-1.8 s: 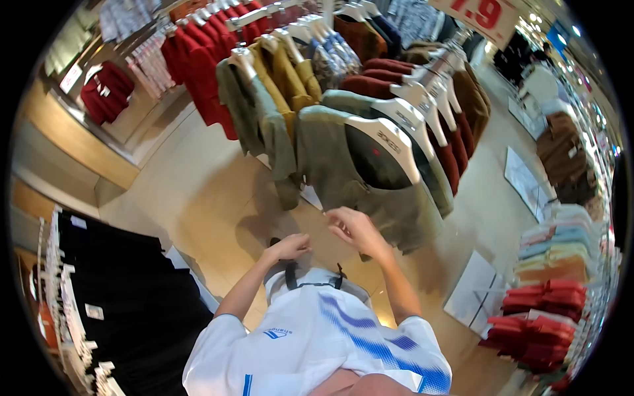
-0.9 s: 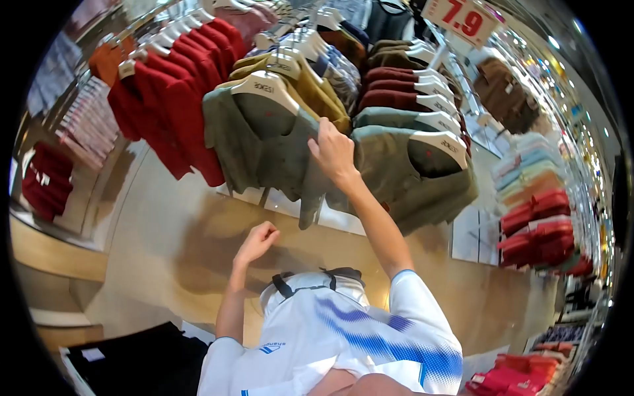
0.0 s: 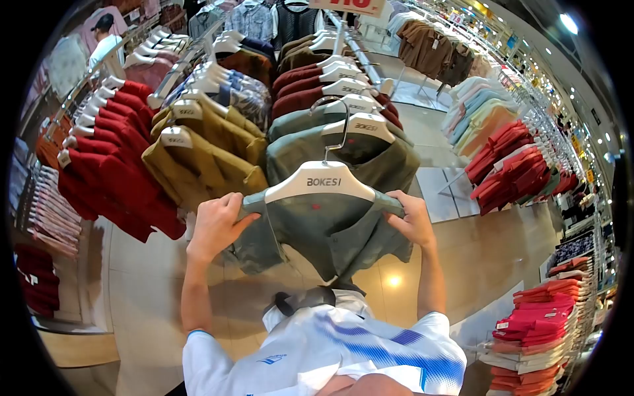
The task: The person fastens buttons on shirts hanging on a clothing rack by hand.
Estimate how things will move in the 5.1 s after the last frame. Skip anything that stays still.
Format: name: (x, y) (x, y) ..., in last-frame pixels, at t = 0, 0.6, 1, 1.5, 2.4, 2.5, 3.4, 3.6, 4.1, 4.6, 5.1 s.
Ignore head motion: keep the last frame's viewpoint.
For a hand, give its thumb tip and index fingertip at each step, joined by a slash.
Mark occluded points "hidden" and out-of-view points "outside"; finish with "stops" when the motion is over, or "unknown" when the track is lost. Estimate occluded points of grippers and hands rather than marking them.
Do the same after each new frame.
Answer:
sage green button-up shirt on white hanger: (319, 228) (372, 224) (372, 203) (376, 169) (370, 179) (370, 177) (345, 170) (345, 170) (359, 177) stops
left hand: (255, 215)/(241, 199) (313, 220)/(314, 209) (319, 192)/(314, 186) (328, 141)/(312, 136) (327, 156)/(321, 143) (329, 155)/(323, 142) (347, 176)/(333, 173) (340, 172)/(334, 172) (335, 208)/(333, 208) (348, 205)/(342, 200) (346, 201)/(343, 196)
right hand: (387, 214)/(385, 199) (400, 150)/(405, 132) (395, 132)/(400, 124) (430, 156)/(427, 142) (415, 162)/(420, 149) (413, 162)/(421, 148) (366, 177)/(363, 170) (367, 186)/(363, 181) (381, 208)/(379, 204) (380, 202)/(385, 195) (386, 204)/(382, 200)

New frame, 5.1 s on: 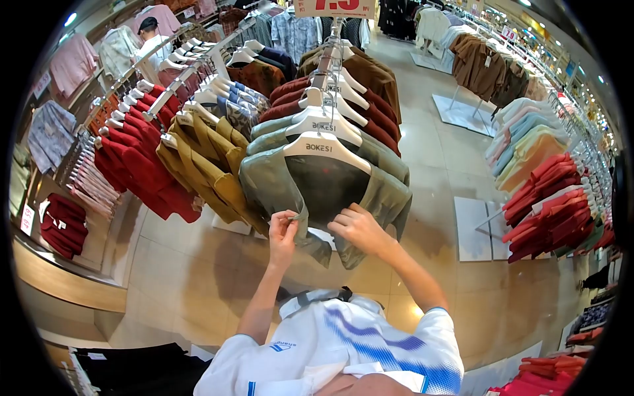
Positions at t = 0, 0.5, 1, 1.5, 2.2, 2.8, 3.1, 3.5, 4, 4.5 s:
left hand: (296, 220)/(292, 215) (312, 223)/(309, 217) (319, 220)/(317, 217) (316, 217)/(317, 213) (318, 218)/(320, 214) (311, 222)/(318, 208) (312, 216)/(316, 208) (315, 212)/(313, 206) (321, 215)/(322, 208) (318, 209)/(321, 204)
right hand: (342, 233)/(337, 227) (337, 232)/(333, 226) (331, 223)/(332, 219) (329, 216)/(332, 213) (327, 218)/(328, 212) (322, 212)/(325, 204) (322, 214)/(324, 209) (322, 211)/(325, 207) (331, 202)/(334, 196) (330, 208)/(331, 201)

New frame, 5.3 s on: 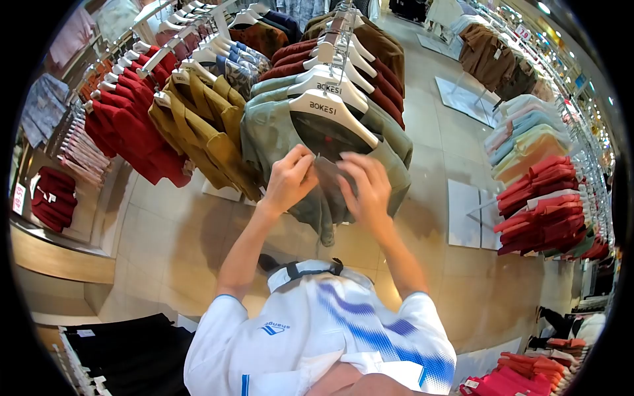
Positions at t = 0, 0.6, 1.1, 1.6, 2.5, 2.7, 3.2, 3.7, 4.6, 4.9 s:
left hand: (309, 167)/(312, 159) (304, 163)/(305, 156) (314, 197)/(303, 191) (319, 171)/(317, 164) (300, 201)/(301, 199) (299, 203)/(301, 203) (291, 208)/(292, 205) (311, 200)/(308, 198) (320, 203)/(316, 205) (320, 201)/(319, 202)
right hand: (345, 168)/(347, 162) (332, 189)/(331, 198) (347, 189)/(339, 186) (344, 194)/(352, 181) (355, 200)/(347, 190) (343, 204)/(339, 199) (342, 209)/(339, 202) (338, 201)/(335, 191) (326, 208)/(327, 203) (328, 206)/(330, 202)

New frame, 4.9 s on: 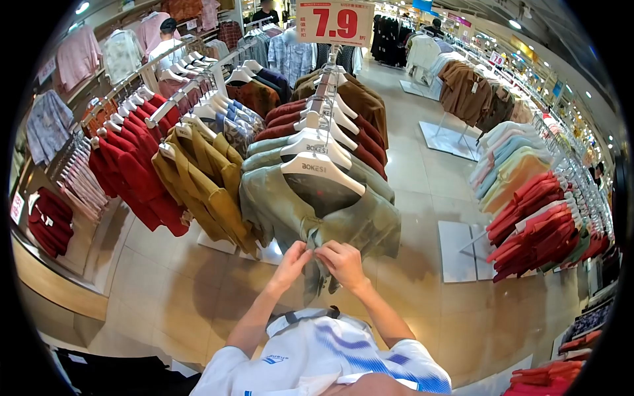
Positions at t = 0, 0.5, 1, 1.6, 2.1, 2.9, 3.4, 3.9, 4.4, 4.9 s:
left hand: (312, 251)/(311, 252) (312, 251)/(313, 250) (314, 254)/(312, 250) (315, 255)/(311, 249) (312, 253)/(310, 247) (307, 242)/(308, 236) (310, 242)/(310, 237) (302, 229)/(302, 230) (297, 224)/(297, 224) (294, 233)/(293, 233)
right hand: (320, 254)/(321, 251) (322, 255)/(325, 254) (323, 253)/(325, 251) (321, 253)/(323, 248) (318, 249)/(320, 241) (315, 243)/(318, 235) (320, 241)/(322, 234) (322, 243)/(327, 232) (317, 249)/(323, 242) (318, 242)/(321, 239)

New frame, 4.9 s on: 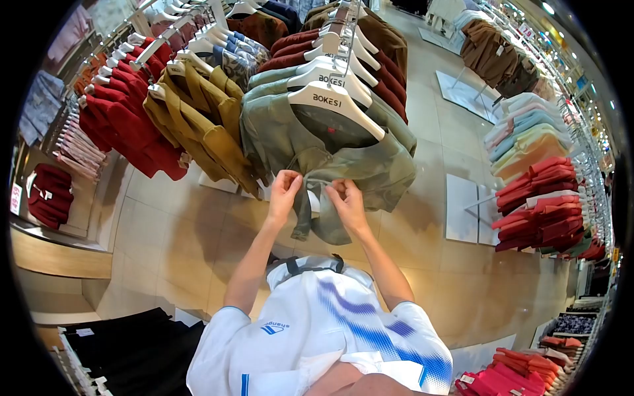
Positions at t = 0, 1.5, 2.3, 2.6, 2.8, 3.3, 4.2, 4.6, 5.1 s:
left hand: (300, 176)/(299, 176) (307, 196)/(304, 201) (318, 203)/(318, 199) (314, 203)/(314, 196) (308, 199)/(307, 194) (311, 195)/(313, 196) (317, 205)/(323, 198) (316, 199)/(319, 193) (316, 201)/(319, 200)
right hand: (327, 187)/(331, 184) (329, 201)/(333, 196) (323, 202)/(326, 193) (333, 194)/(336, 188) (342, 192)/(342, 189) (323, 204)/(326, 198) (325, 200)/(325, 192) (325, 196)/(326, 191) (328, 200)/(331, 193)

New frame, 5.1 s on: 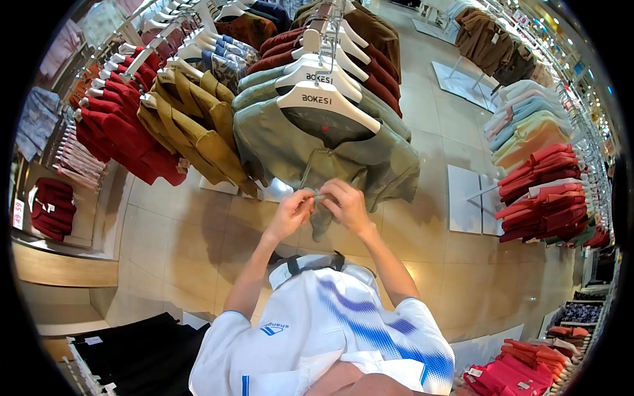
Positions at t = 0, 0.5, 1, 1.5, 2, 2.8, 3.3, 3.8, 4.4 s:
left hand: (312, 201)/(315, 200) (317, 205)/(316, 197) (316, 206)/(314, 204) (304, 193)/(300, 188) (312, 196)/(316, 190) (302, 193)/(302, 190) (302, 193)/(303, 194) (305, 195)/(306, 196) (314, 205)/(313, 203)
right hand: (323, 199)/(325, 192) (325, 199)/(327, 191) (327, 187)/(330, 182) (330, 173)/(334, 170) (333, 171)/(338, 163) (333, 197)/(336, 193) (331, 198)/(333, 195) (321, 206)/(322, 200) (321, 206)/(324, 201)

